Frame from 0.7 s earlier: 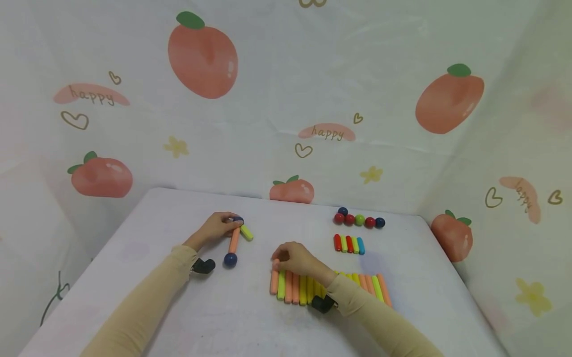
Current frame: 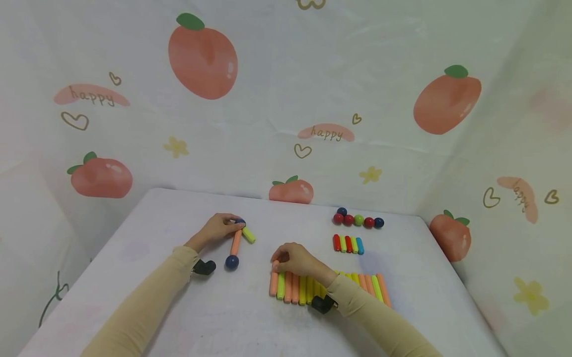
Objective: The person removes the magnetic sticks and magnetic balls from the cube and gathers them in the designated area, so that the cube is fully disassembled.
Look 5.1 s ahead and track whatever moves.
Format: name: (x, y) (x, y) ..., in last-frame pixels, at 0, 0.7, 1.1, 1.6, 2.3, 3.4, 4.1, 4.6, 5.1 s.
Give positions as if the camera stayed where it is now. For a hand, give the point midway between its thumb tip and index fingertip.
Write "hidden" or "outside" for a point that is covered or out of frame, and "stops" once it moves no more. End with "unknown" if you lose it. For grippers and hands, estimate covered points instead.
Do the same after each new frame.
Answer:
short yellow-green magnetic stick: (248, 235) (248, 234) (248, 235) (247, 236) (252, 234) (331, 231) (330, 236) stops
left hand: (238, 224) (238, 223) (238, 224) (239, 225) (238, 225) (229, 237) (229, 251) stops
right hand: (269, 267) (251, 240) (242, 233) (242, 236) (246, 230) (329, 227) stops

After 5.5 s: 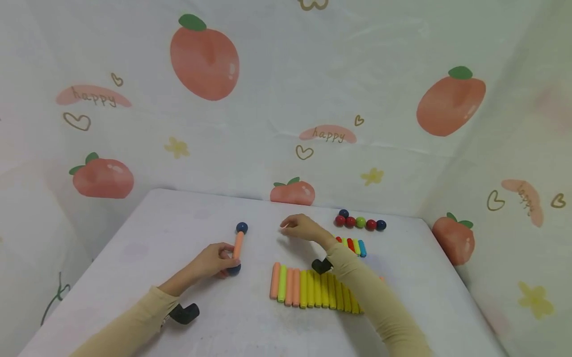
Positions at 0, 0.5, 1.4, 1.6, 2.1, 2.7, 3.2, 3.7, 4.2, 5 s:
dark blue magnetic ball: (241, 228) (249, 230) (247, 229) (249, 227) (286, 210) (356, 207) (355, 210) (351, 215) (344, 213) (344, 213)
right hand: (279, 230) (246, 231) (244, 232) (245, 229) (282, 212) (356, 205) (354, 209) (355, 213) (354, 211) (348, 232)

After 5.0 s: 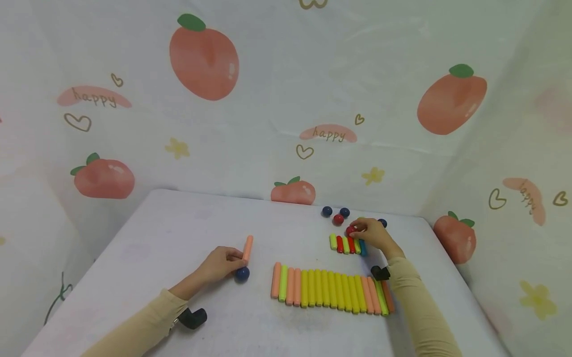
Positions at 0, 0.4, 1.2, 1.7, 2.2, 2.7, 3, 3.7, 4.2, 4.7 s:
dark blue magnetic ball: (242, 273) (242, 273) (242, 273) (242, 274) (242, 274) (247, 278) (247, 279) (248, 278) (247, 265) (255, 264)
left hand: (243, 264) (243, 264) (242, 263) (242, 263) (243, 264) (249, 266) (249, 268) (249, 272) (246, 254) (254, 251)
right hand: (349, 232) (349, 232) (349, 225) (350, 221) (327, 221) (260, 243) (254, 243) (251, 243) (251, 261) (254, 265)

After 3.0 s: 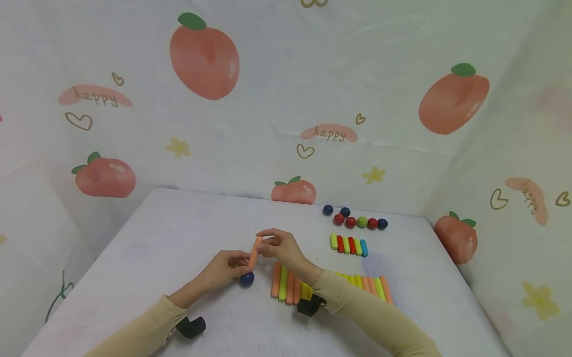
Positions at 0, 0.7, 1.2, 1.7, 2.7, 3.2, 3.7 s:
long orange magnetic stick: (255, 253) (253, 253) (248, 240) (255, 240) (268, 276) stops
dark blue magnetic ball: (247, 279) (248, 278) (248, 265) (255, 263) (328, 207) (331, 211) (331, 214)
left hand: (250, 267) (249, 271) (246, 253) (254, 251) (268, 274) stops
right hand: (254, 242) (251, 242) (252, 261) (254, 264) (324, 208) (328, 212) (327, 215)

